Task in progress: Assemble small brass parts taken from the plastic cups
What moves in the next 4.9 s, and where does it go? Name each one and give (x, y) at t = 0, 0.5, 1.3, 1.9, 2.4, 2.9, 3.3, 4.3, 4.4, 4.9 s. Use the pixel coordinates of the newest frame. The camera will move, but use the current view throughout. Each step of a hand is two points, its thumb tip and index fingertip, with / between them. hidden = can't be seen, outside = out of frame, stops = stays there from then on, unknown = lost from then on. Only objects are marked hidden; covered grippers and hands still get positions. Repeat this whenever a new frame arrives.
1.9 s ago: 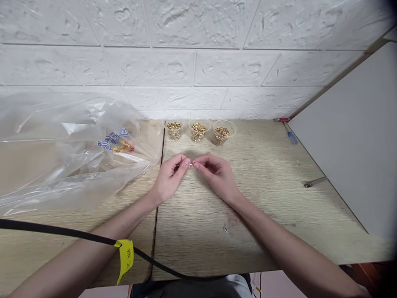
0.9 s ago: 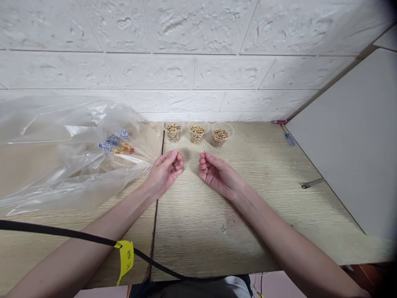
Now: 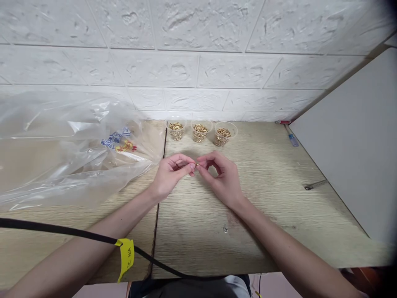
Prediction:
large clear plastic bag: (79, 152) (79, 152) (79, 152) (79, 152) (79, 152) (79, 152) (79, 152) (68, 153) (68, 152) (78, 152)
thin brass pin: (194, 165) (194, 165) (194, 164) (194, 166) (195, 167) (193, 163) hidden hidden hidden (164, 148)
small brass sleeve: (197, 164) (196, 165) (197, 164) (197, 166) (197, 166) (196, 164) (203, 162) hidden hidden (202, 152)
left hand: (197, 166)/(195, 164) (198, 165)/(195, 164) (197, 163)/(195, 164) (199, 167)/(195, 168) (199, 166)/(195, 167) (196, 163)/(195, 166) (188, 162)/(184, 166) (138, 163)/(138, 165) (139, 163)/(138, 166) (162, 149)/(162, 151)
right hand: (198, 166)/(198, 164) (198, 165)/(195, 166) (197, 163)/(197, 166) (199, 166)/(197, 169) (199, 165)/(194, 169) (195, 164)/(195, 165) (204, 159)/(203, 165) (150, 175)/(148, 177) (150, 175)/(148, 177) (202, 152)/(202, 155)

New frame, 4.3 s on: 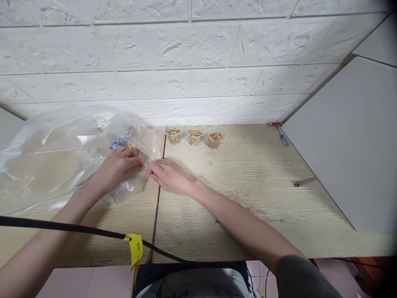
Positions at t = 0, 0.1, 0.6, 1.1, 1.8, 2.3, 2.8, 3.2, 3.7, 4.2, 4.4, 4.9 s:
large clear plastic bag: (84, 157) (84, 157) (93, 157) stops
thin brass pin: hidden hidden (161, 151) (197, 160) (195, 161) (195, 160) (198, 162) (198, 163) (199, 164) (199, 164) (199, 165) (200, 168)
small brass sleeve: hidden hidden (195, 154) (205, 158) (205, 158) (203, 159) (200, 162) (200, 164) (201, 164) (202, 164) (202, 165) (202, 168)
left hand: (141, 165)/(141, 167) (142, 165)/(141, 168) (159, 152)/(160, 154) (195, 160)/(195, 161) (193, 162)/(196, 161) (193, 160)/(194, 156) (199, 163)/(198, 163) (199, 164)/(199, 165) (199, 163)/(198, 170) (201, 163)/(200, 169) (201, 165)/(200, 170) (201, 167)/(199, 173)
right hand: (151, 175)/(149, 176) (151, 175)/(149, 176) (196, 154)/(196, 157) (207, 157)/(206, 159) (207, 157)/(207, 160) (204, 158)/(204, 161) (200, 162)/(200, 162) (199, 164)/(199, 166) (205, 164)/(202, 166) (206, 164)/(201, 167) (206, 166)/(202, 168) (203, 167)/(201, 175)

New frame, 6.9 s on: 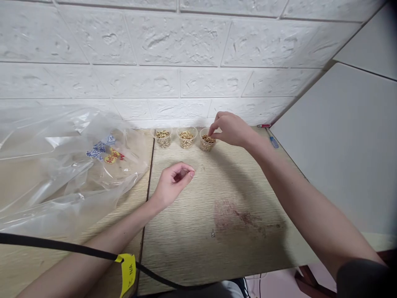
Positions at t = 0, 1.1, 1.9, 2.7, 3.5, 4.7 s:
left hand: (196, 173)/(194, 175) (189, 168)/(188, 167) (196, 171)/(193, 169) (195, 171)/(193, 170) (195, 172)/(194, 171) (195, 175)/(195, 175)
right hand: (213, 134)/(209, 137) (195, 162)/(191, 166) (194, 169)/(193, 171) (197, 168)/(195, 170) stops

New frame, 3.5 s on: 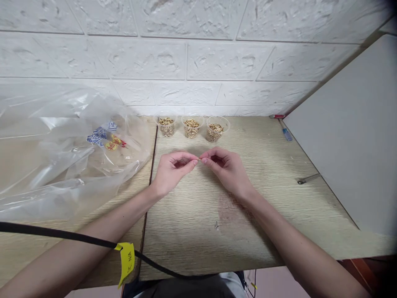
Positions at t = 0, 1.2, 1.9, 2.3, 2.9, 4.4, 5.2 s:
left hand: (200, 162)/(199, 161) (199, 165)/(200, 165) (200, 166)/(200, 167) (201, 165)/(200, 166) (200, 166)/(199, 169) stops

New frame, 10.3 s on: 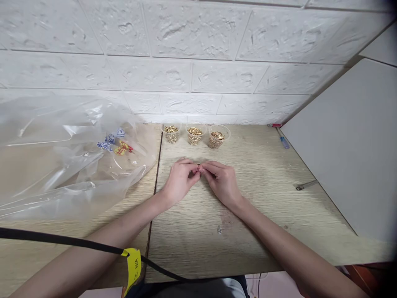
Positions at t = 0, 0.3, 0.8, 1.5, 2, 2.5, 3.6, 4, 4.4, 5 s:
small brass sleeve: (200, 168) (200, 168) (201, 167) (203, 164) (201, 166) (208, 158) (207, 160) (204, 164) stops
left hand: (199, 171)/(198, 177) (198, 171)/(197, 177) (197, 170)/(198, 170) (200, 168)/(202, 165) (202, 168)/(201, 167) (202, 164)/(202, 166) (201, 166)/(201, 165) (203, 166)/(201, 163) (203, 166)/(202, 165) (204, 166)/(199, 165)
right hand: (201, 167)/(196, 171) (200, 169)/(196, 172) (203, 167)/(200, 170) (203, 166)/(202, 167) (203, 168)/(198, 167) (210, 159)/(208, 156) (209, 160)/(208, 159) (204, 163)/(201, 165) (205, 164)/(202, 168) (203, 166)/(203, 168)

